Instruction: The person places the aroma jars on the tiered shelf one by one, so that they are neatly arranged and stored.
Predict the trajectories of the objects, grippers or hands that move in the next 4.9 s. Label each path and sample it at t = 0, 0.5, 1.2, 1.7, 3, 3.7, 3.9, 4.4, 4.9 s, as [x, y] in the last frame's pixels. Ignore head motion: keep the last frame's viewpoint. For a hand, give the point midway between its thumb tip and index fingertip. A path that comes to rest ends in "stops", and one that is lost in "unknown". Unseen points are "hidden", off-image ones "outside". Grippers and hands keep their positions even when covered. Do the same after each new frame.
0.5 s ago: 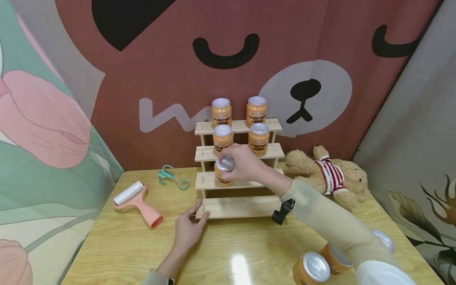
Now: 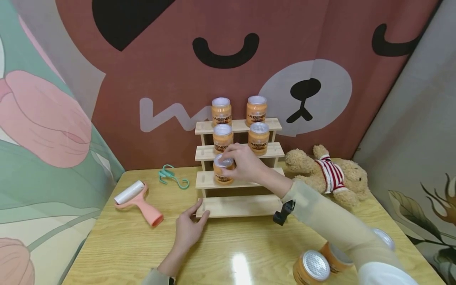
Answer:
orange aroma jar: [380, 241] [380, 241] [380, 241] [380, 241] [380, 241] [378, 253] [373, 247] [351, 220] [324, 194]
right hand: [221, 166] [223, 166] [267, 157] [300, 163] [355, 216] [366, 239] [365, 235] [345, 208] [321, 185]

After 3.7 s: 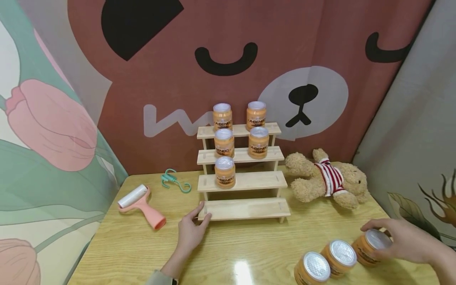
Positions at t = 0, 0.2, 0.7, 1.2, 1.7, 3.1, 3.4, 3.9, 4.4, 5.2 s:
orange aroma jar: [371, 247] [367, 241] [344, 215] [320, 192] [295, 178] [262, 170] stops
right hand: [367, 241] [365, 236] [344, 209] [320, 187] [298, 176] [263, 165] [264, 165] [269, 165] [292, 188] [303, 243]

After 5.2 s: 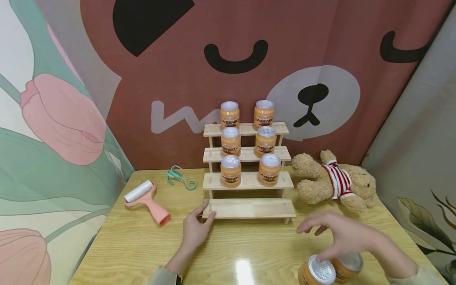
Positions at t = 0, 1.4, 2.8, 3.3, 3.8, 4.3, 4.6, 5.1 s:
orange aroma jar: [317, 272] [303, 238] [250, 196] [239, 200] [234, 201] stops
right hand: [308, 246] [305, 233] [250, 192] [239, 198] [235, 198] [235, 199] [234, 198] [251, 193]

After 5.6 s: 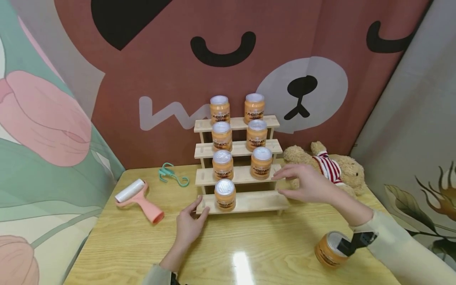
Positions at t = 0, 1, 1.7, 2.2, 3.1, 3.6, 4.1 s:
orange aroma jar: [333, 249] [333, 249] [333, 249] [328, 239] [291, 197] [273, 194] [267, 193]
right hand: [277, 187] [320, 212] [333, 244] [327, 236] [294, 192] [275, 190] [267, 190]

